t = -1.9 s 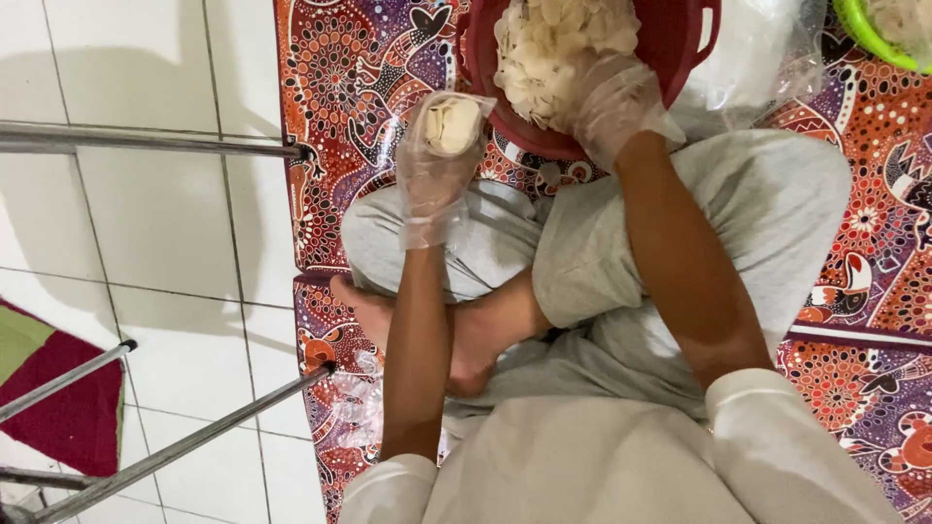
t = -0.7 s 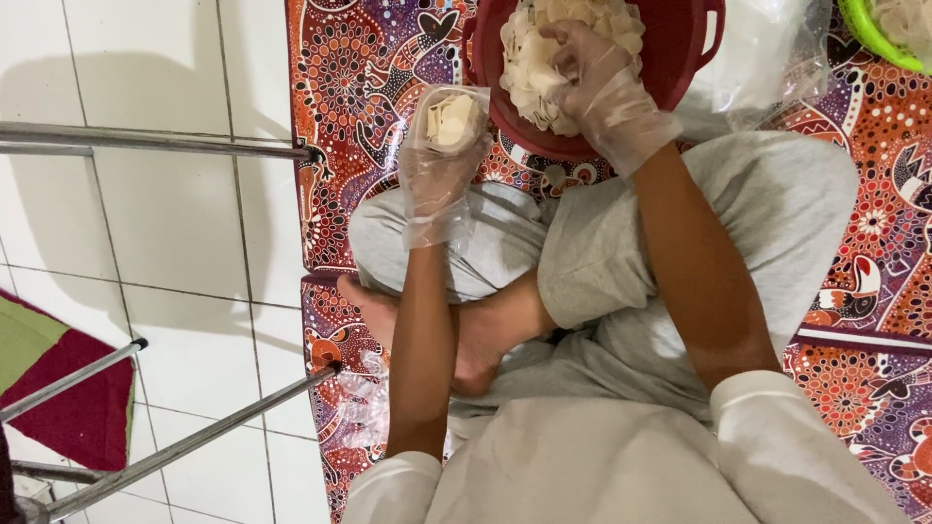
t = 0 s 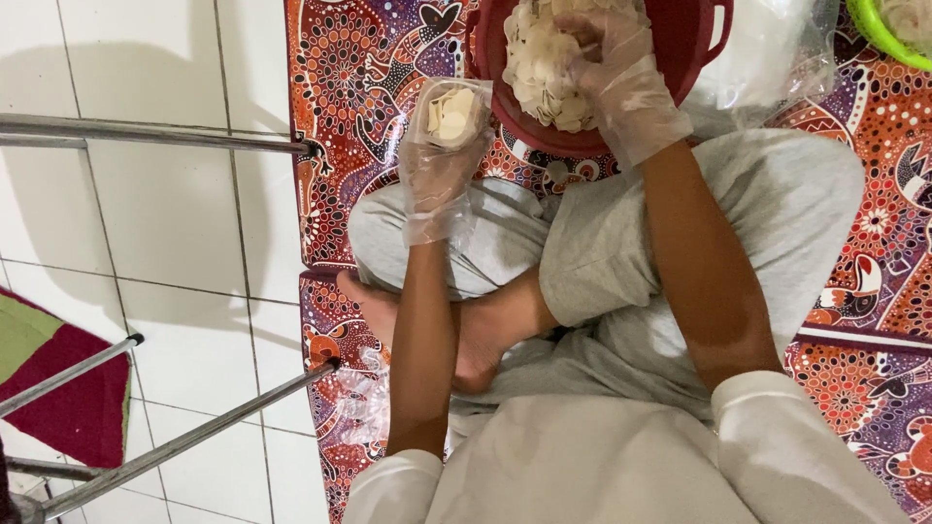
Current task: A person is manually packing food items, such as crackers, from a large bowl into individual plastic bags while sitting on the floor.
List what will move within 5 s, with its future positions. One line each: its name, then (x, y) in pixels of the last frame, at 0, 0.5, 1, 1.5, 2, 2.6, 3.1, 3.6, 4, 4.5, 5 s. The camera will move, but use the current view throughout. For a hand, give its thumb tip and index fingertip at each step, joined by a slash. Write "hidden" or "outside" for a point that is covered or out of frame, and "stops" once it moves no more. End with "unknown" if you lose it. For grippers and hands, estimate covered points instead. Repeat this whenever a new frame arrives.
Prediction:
right hand: (566, 64)/(560, 21) (560, 46)/(555, 16) (556, 35)/(566, 3) (525, 62)/(532, 45) (485, 106)/(485, 98) (595, 40)/(644, 48) (583, 67)/(616, 34) (562, 77)/(578, 31) (570, 62)/(577, 11) (567, 58)/(586, 6) (578, 64)/(567, 8)

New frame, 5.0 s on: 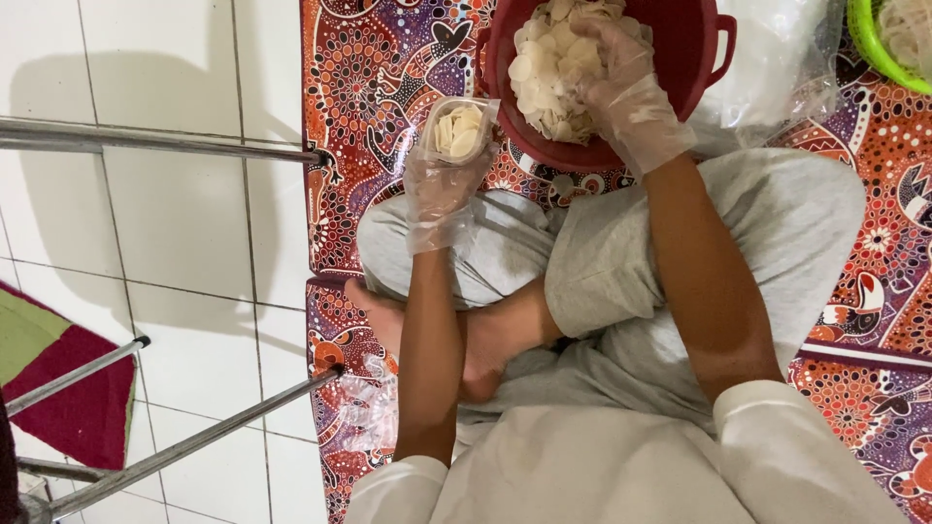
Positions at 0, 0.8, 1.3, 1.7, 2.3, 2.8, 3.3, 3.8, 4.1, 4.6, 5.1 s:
clear plastic bag of crackers: (459, 132) (457, 131) (460, 133) (459, 132) (460, 134) (466, 139) (464, 136) (464, 137) (464, 136) (468, 140) (468, 157)
pinch of white crackers: (581, 58) (573, 57) (590, 44) (589, 37) (581, 32) (483, 122) hidden hidden hidden hidden hidden
left hand: (493, 147)/(461, 112) (494, 147)/(461, 112) (495, 151)/(462, 112) (496, 149)/(461, 110) (497, 156)/(460, 109) (498, 144)/(460, 105) (496, 146)/(458, 105) (496, 144)/(450, 104) (497, 146)/(456, 105) (502, 159)/(465, 106) (520, 181)/(479, 121)
right hand: (580, 83)/(569, 30) (580, 60)/(573, 16) (579, 54)/(580, 19) (582, 34)/(579, 10) (579, 27)/(581, 19) (490, 133)/(482, 110) (587, 49)/(575, 3) (562, 52)/(567, 21) (559, 43)/outside (472, 119)/(481, 103) (501, 148)/(493, 136)

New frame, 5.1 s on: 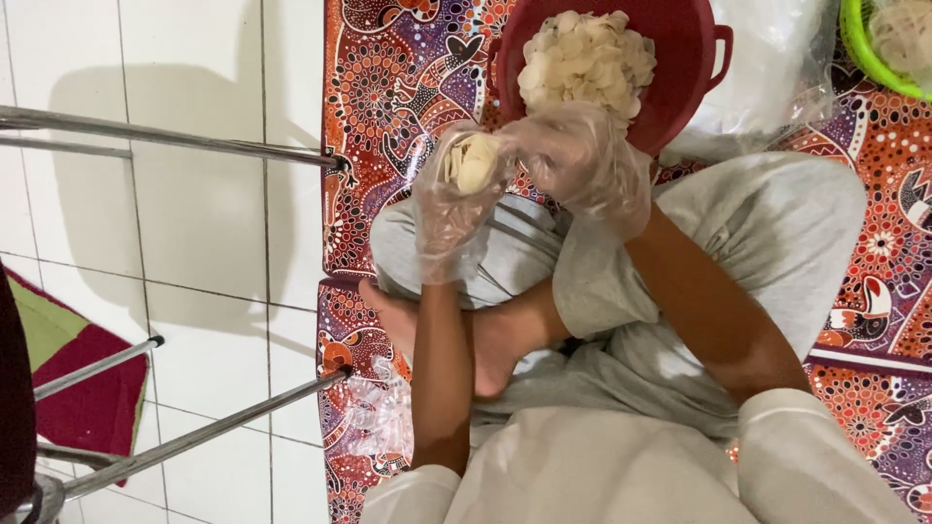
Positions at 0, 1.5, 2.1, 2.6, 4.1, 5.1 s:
clear plastic bag of crackers: (473, 160) (508, 177) (512, 177) (506, 168) (513, 177) (529, 183)
left hand: (524, 184)/(484, 127) (524, 197)/(498, 143) (527, 194)/(509, 148) (534, 184)/(508, 156) (511, 202)/(487, 157) (533, 197)/(531, 150)
right hand: (505, 148)/(497, 139) (520, 171)/(518, 155) (600, 118)/(520, 141) (548, 137)/(551, 146) (520, 156)/(539, 161) (583, 132)/(548, 136)

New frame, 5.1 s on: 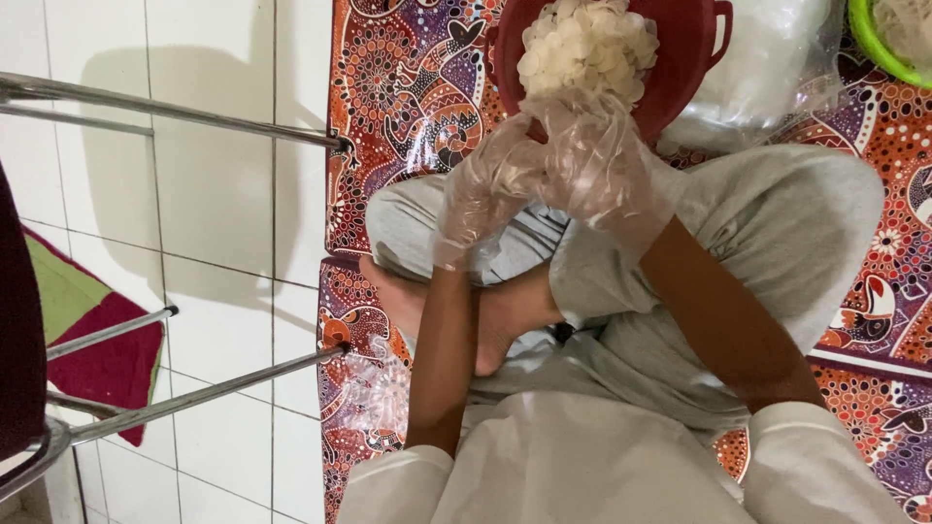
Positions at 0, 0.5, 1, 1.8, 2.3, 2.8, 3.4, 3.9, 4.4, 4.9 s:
clear plastic bag of crackers: (521, 157) (510, 166) (510, 172) (507, 159) stops
left hand: (521, 168)/(522, 122) (537, 190)/(517, 127) (540, 196)/(516, 130) (537, 176)/(511, 129) (526, 180)/(503, 121) (521, 188)/(497, 144) (499, 190)/(483, 162) (492, 182)/(472, 143) (482, 173)/(481, 150) (490, 182)/(486, 154)
right hand: (581, 108)/(542, 111) (508, 134)/(500, 134) (514, 153)/(570, 133) (534, 190)/(520, 132) (540, 113)/(542, 106) (524, 141)/(526, 129) (535, 128)/(534, 134) (541, 124)/(543, 128) (514, 158)/(527, 117) (506, 167)/(518, 149)

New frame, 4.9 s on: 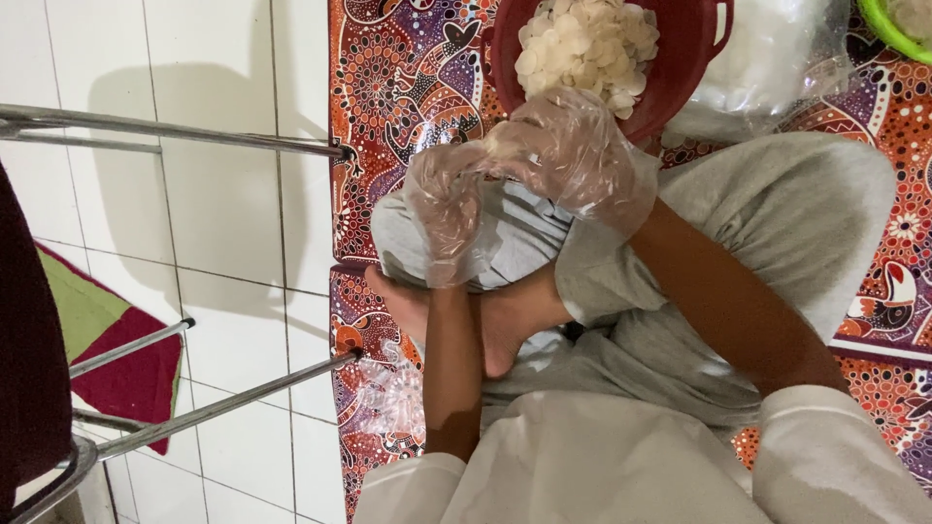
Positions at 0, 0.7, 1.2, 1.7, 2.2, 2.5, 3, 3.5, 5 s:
clear plastic bag of crackers: (492, 148) (488, 151) (497, 148) (493, 162) (677, 181) outside outside outside outside
green plastic basket: (901, 25) (901, 25) (901, 25) (901, 25) (901, 25) (901, 25) (901, 25) (901, 25) outside
left hand: (478, 178)/(472, 149) (471, 167)/(470, 145) (487, 169)/(482, 148) (513, 205)/(497, 153) (675, 213)/(621, 104) outside outside outside outside
right hand: (492, 161)/(502, 142) (463, 150)/(497, 150) (498, 139)/(520, 128) (482, 152)/(486, 148) (839, 218)/(773, 150) outside outside outside outside

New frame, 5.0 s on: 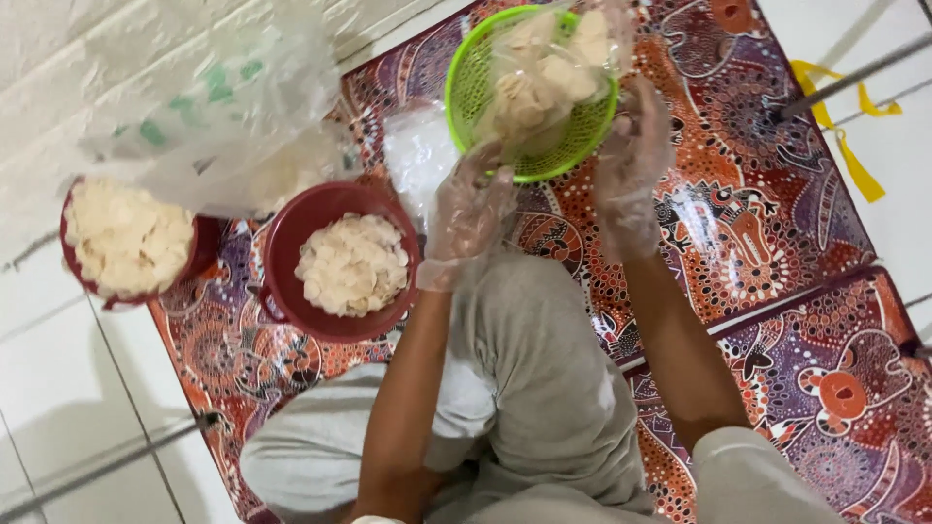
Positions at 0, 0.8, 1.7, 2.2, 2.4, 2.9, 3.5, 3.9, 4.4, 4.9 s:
empty clear plastic bag: hidden hidden (428, 203) (361, 235) (313, 348) (306, 417) (315, 405) stops
green plastic basket: (532, 93) (526, 122) stops
left hand: (510, 180)/(499, 145) (406, 297)/(403, 285) (391, 302)/(388, 292) (365, 283)/(387, 246) (289, 384)/(314, 273) (333, 418)/(244, 405) (341, 376)/(282, 373) (376, 393)/(292, 372) (359, 385)/(287, 373) (357, 385)/(285, 371)
right hand: (610, 146)/(636, 76) (447, 240)/(426, 206) (467, 230)/(455, 223) (460, 278)/(434, 266) (418, 404)/(399, 384) (340, 399)/(320, 388) (348, 375)/(326, 373) (335, 385)/(319, 375) (332, 393)/(315, 384) (335, 390)/(316, 383)

